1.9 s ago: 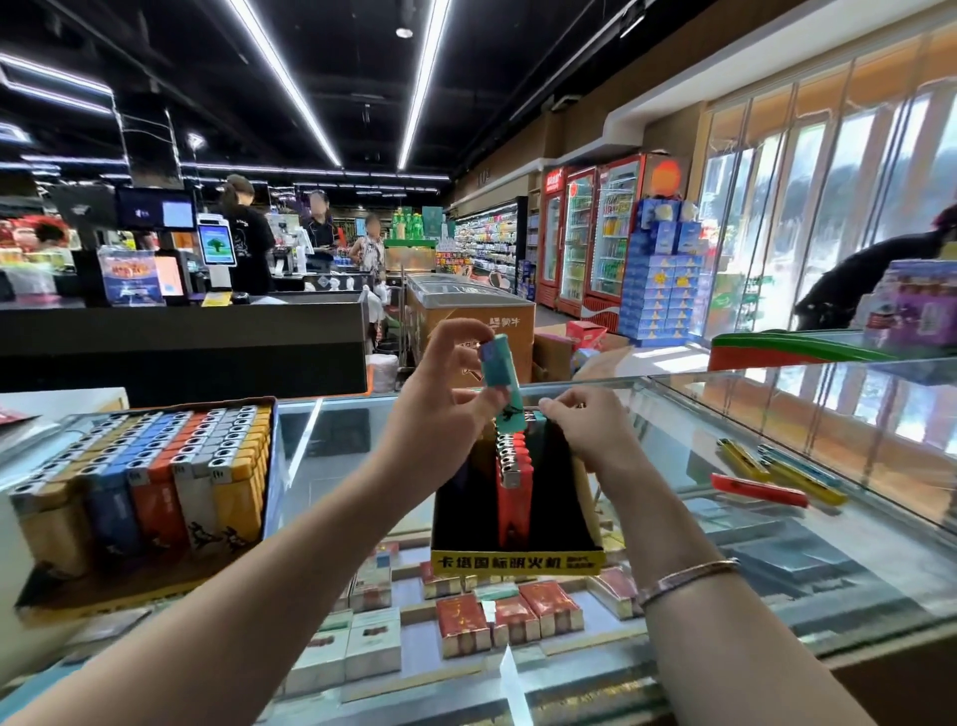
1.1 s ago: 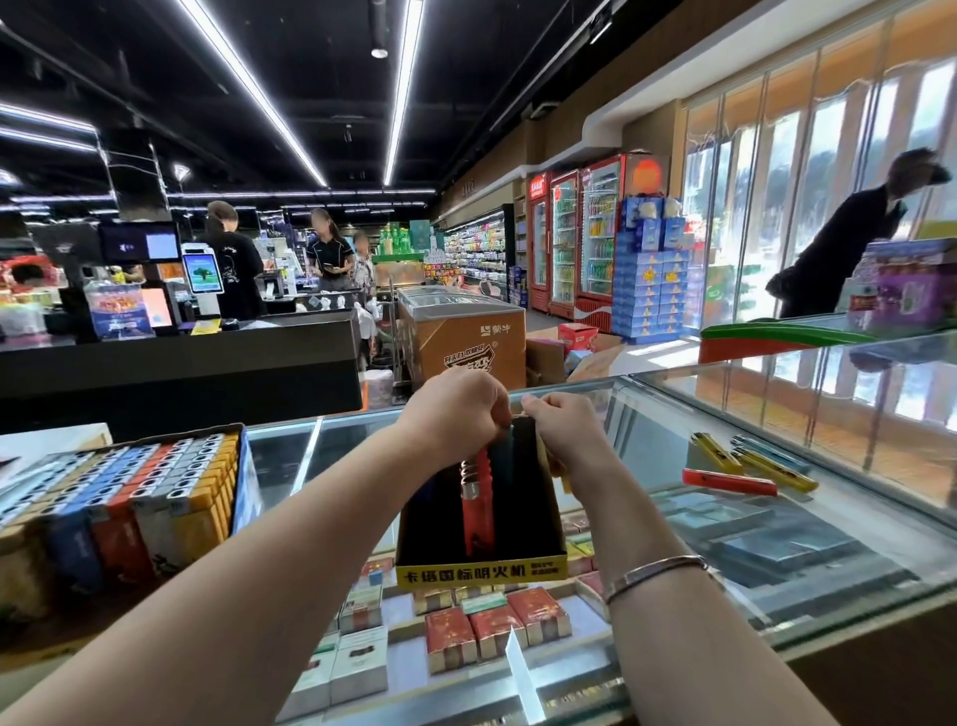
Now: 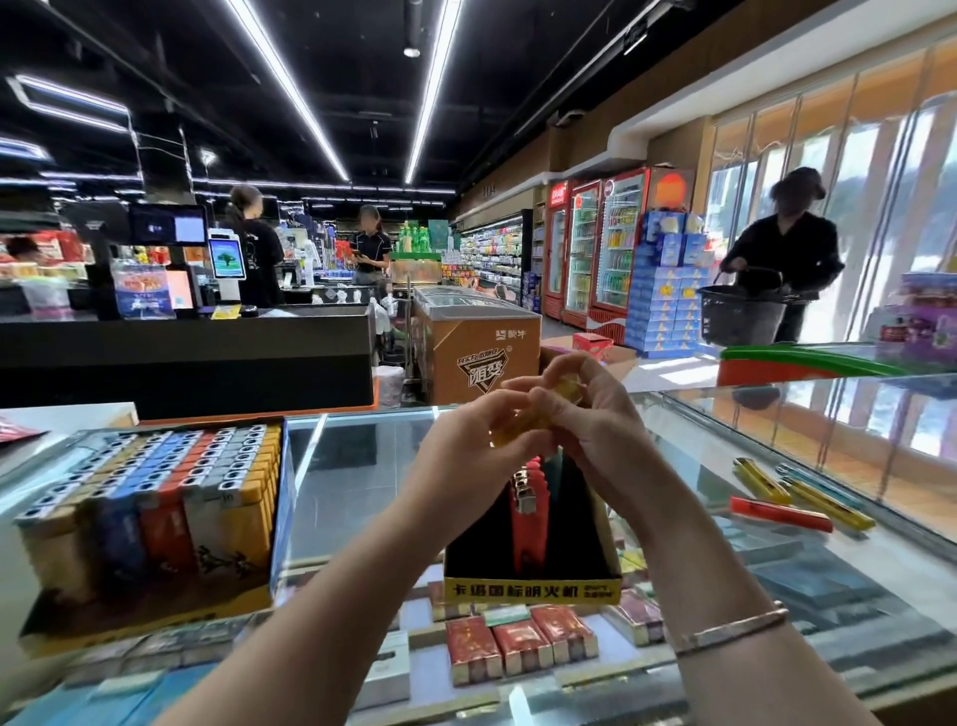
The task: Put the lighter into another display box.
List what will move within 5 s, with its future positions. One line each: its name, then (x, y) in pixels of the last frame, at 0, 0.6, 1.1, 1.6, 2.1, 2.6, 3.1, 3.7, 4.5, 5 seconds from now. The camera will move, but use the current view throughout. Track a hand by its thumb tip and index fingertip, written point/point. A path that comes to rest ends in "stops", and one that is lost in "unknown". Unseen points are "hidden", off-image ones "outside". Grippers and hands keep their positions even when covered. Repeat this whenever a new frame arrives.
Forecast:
small black and yellow lighter display box: (531, 536) (533, 523) (534, 524) (533, 525) (532, 524) (531, 520) (552, 524) stops
yellow lighter: (535, 412) (494, 393) (491, 457) (494, 456) hidden hidden hidden hidden hidden hidden
yellow lighter: (761, 481) (761, 481) (761, 481) (761, 481) (761, 481) (761, 481) hidden hidden hidden (641, 426)
yellow lighter: (828, 506) (828, 506) (828, 506) (828, 506) (828, 506) (828, 506) hidden hidden hidden (665, 449)
red lighter: (781, 513) (781, 513) (781, 513) (781, 513) (781, 513) (781, 513) (781, 513) (781, 513) (712, 472) (623, 389)
left hand: (558, 436)/(557, 401) (494, 409)/(497, 393) (504, 440)/(505, 429) (506, 453)/(512, 427) (504, 449)/(510, 439) (505, 485)/(468, 396) (533, 482)/(512, 435) (529, 483)/(511, 439) (538, 482)/(522, 442) (531, 492)/(510, 428)
right hand: (532, 393)/(541, 377) (548, 407)/(547, 416) (540, 420)/(540, 428) (541, 420)/(541, 430) (538, 419)/(539, 429) (542, 420)/(543, 430) (710, 460)/(700, 453) (781, 489)/(793, 451) (718, 479)/(742, 454) (615, 419)/(619, 399)

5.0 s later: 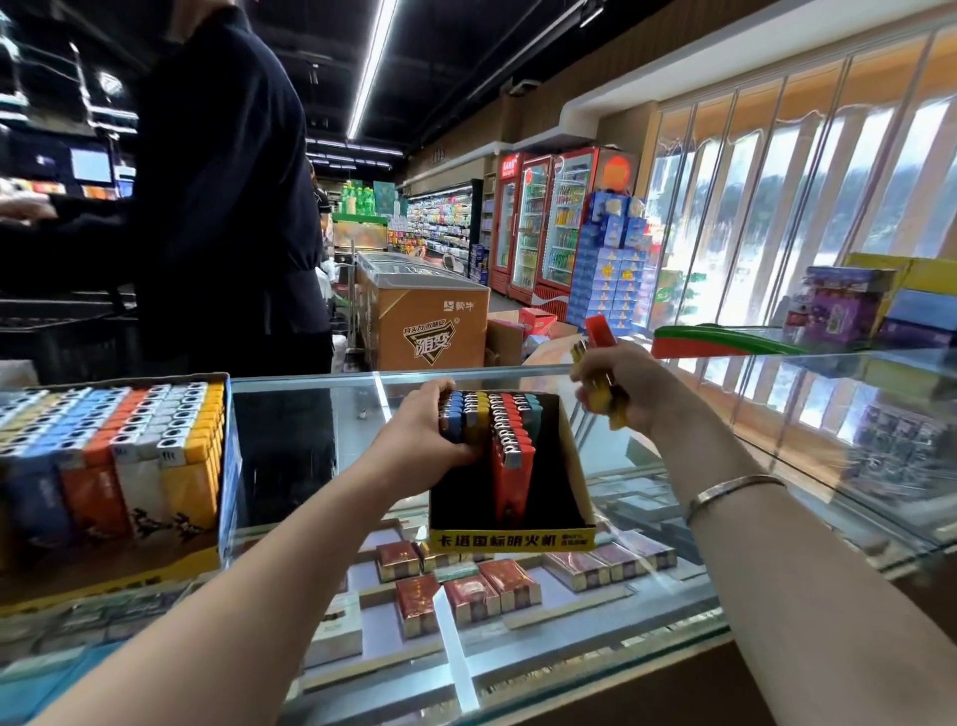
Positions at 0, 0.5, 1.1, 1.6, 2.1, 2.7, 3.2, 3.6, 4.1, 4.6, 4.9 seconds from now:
yellow lighter: (592, 389) (537, 404) (514, 374) (465, 380) (472, 422) hidden hidden hidden hidden hidden hidden
teal lighter: hidden hidden (544, 378) (550, 378) (553, 376) (557, 374) (538, 370) (535, 409) (546, 402) (540, 423) (537, 428)
yellow lighter: (615, 410) (558, 424) (564, 425) (564, 417) (566, 416) (570, 412) (563, 406) (568, 432) (587, 430) (604, 436) (606, 430)
red lighter: (601, 338) (528, 349) (548, 332) (568, 332) (572, 329) (580, 327) (567, 323) (536, 346) (575, 354) (583, 357) (602, 348)
left hand: (487, 452)/(467, 391) (503, 369)/(508, 351) (491, 363)/(488, 358) (463, 359)/(472, 331) (482, 398)/(491, 366) (483, 420)/(487, 416) (490, 375)/(497, 338) (504, 378)/(518, 360) (525, 377)/(533, 353) (531, 400)/(545, 401) (529, 386)/(545, 383)
right hand: (568, 383)/(572, 364) (502, 400)/(498, 386) (510, 369)/(492, 368) (526, 364)/(514, 356) (528, 361)/(516, 353) (529, 357)/(520, 349) (517, 338)/(493, 345) (502, 372)/(495, 395) (533, 384)/(536, 394) (527, 388)/(533, 396) (541, 377)/(543, 381)

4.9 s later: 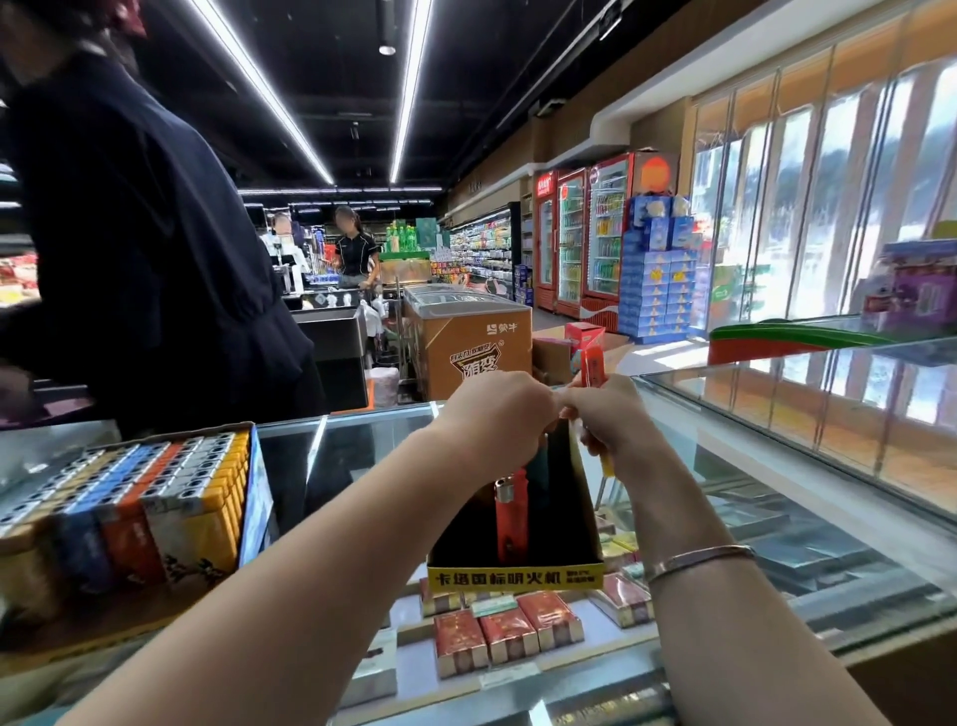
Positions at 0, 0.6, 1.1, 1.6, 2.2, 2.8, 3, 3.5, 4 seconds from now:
small black and yellow lighter display box: (516, 516) (513, 518) (513, 518) (513, 518) (513, 509) (506, 505) stops
yellow lighter: (606, 457) (599, 426) (545, 386) (493, 384) (446, 400) (478, 470) (470, 487) (464, 468) (472, 476)
red lighter: (592, 370) (629, 354) (580, 341) (609, 349) (532, 384) (537, 383) stops
left hand: (534, 413)/(553, 408) (557, 438)/(558, 428) (548, 406)/(537, 394) (499, 409)/(505, 374) (461, 390)/(462, 369) (505, 472)/(491, 446) (497, 486)/(498, 459) (465, 450)/(476, 421) (484, 450)/(482, 429)
right hand: (555, 401)/(557, 405) (577, 350)/(581, 371) (535, 349)/(544, 356) (554, 356)/(557, 355) (527, 417)/(505, 419) (542, 405)/(517, 409) stops

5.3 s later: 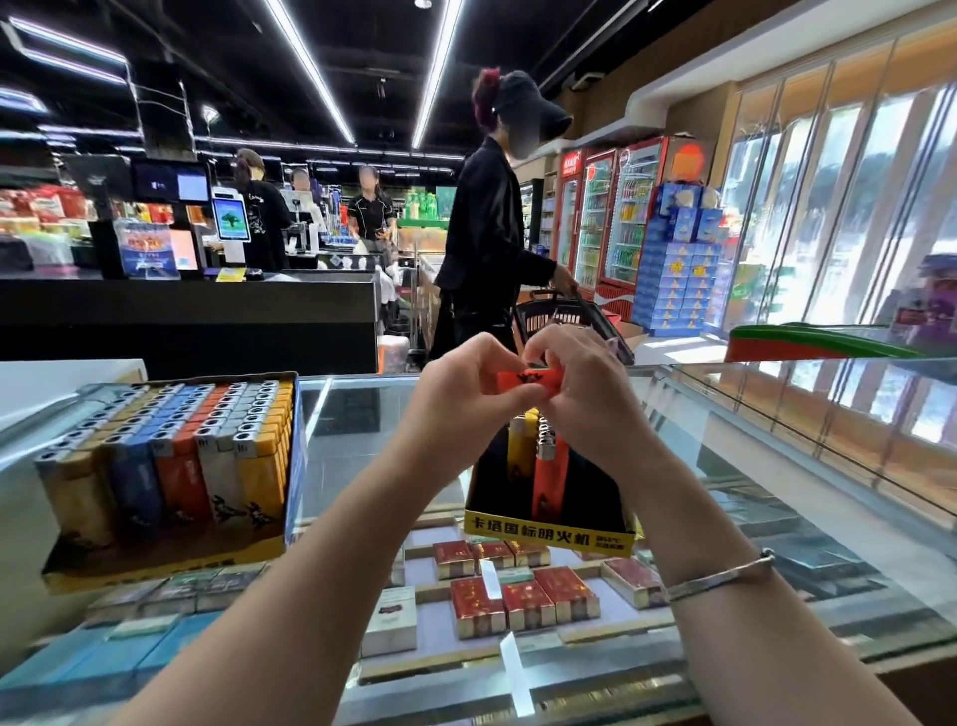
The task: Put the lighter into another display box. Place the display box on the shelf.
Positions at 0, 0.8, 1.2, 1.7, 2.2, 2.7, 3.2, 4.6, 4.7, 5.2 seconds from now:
small black and yellow lighter display box: (550, 486) (549, 477) (551, 477) (554, 474) (556, 475) (555, 477) (553, 472) (520, 455) stops
red lighter: (529, 382) (508, 369) (537, 415) (545, 468) (551, 472) (553, 479) (539, 467) (539, 467) hidden hidden
left hand: (547, 393)/(529, 377) (520, 394)/(535, 359) (550, 438)/(556, 411) (558, 490)/(567, 439) (562, 474)/(544, 437) (570, 457)/(549, 456) (549, 418)/(519, 391) (546, 341)/(537, 332) (604, 331)/(604, 323) (790, 416)/(800, 399)
right hand: (530, 379)/(522, 363) (561, 381)/(559, 386) (574, 377)/(573, 386) (575, 377)/(572, 383) (573, 378)/(570, 388) (573, 376)/(569, 388) (601, 384)/(594, 407) (592, 387)/(586, 395) (613, 384)/(607, 389) (863, 416)/(865, 407)

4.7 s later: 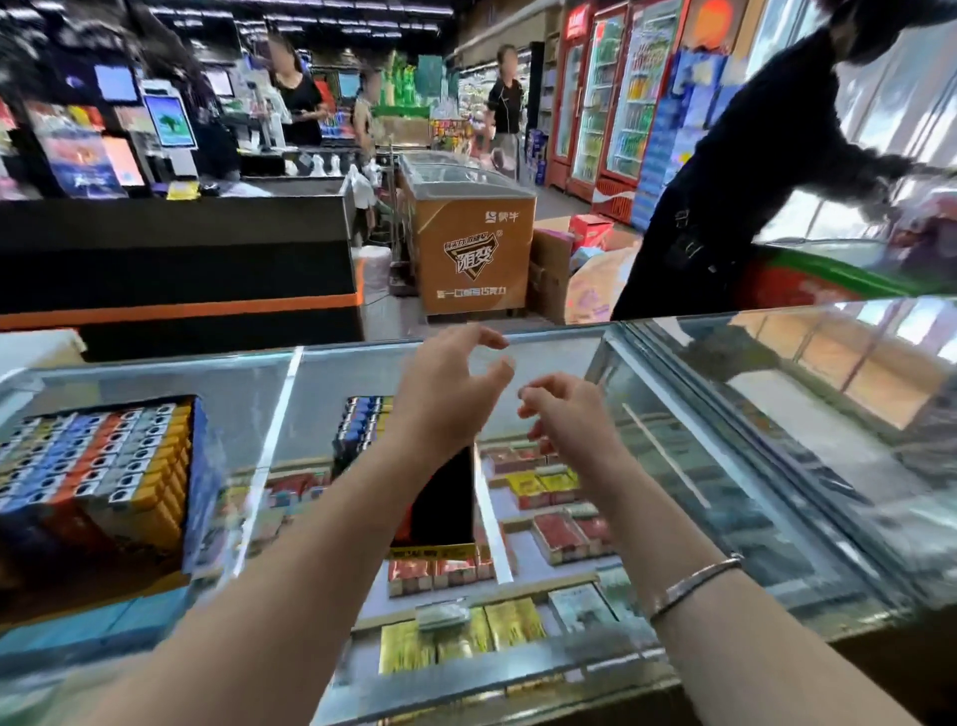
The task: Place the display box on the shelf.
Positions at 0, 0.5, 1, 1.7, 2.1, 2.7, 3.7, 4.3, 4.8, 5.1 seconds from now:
left hand: (507, 353)/(510, 341) (701, 421)/(716, 402) (683, 417)/(696, 395) (603, 534)/(584, 508) outside unknown
right hand: (526, 393)/(518, 400) (768, 426)/(768, 423) (747, 411)/(735, 410) (638, 534)/(638, 537) outside outside outside outside outside outside

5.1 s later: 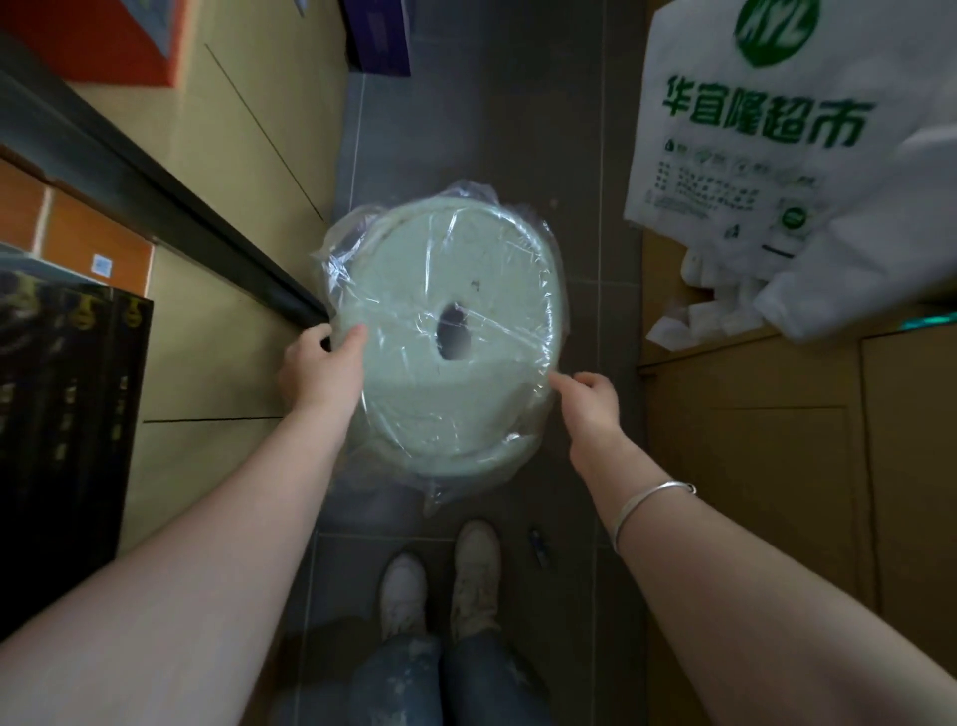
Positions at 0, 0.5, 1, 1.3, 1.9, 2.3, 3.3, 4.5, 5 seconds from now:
plastic-wrapped green stool: (450, 332) (410, 307) (410, 307) (410, 307) (410, 307) (410, 307) (410, 307) hidden hidden
blue lighter: (540, 546) (540, 546) (540, 546) (553, 555) (564, 562) outside hidden hidden hidden
left hand: (362, 324)/(331, 325) (486, 560)/(497, 553) (536, 575)/(543, 547) (542, 552)/(545, 544) (573, 567)/(564, 563) outside unknown
right hand: (549, 377)/(569, 374) (576, 641)/(568, 629) (604, 621)/(621, 589) (581, 573)/(599, 549) (620, 628)/(622, 605) outside unknown

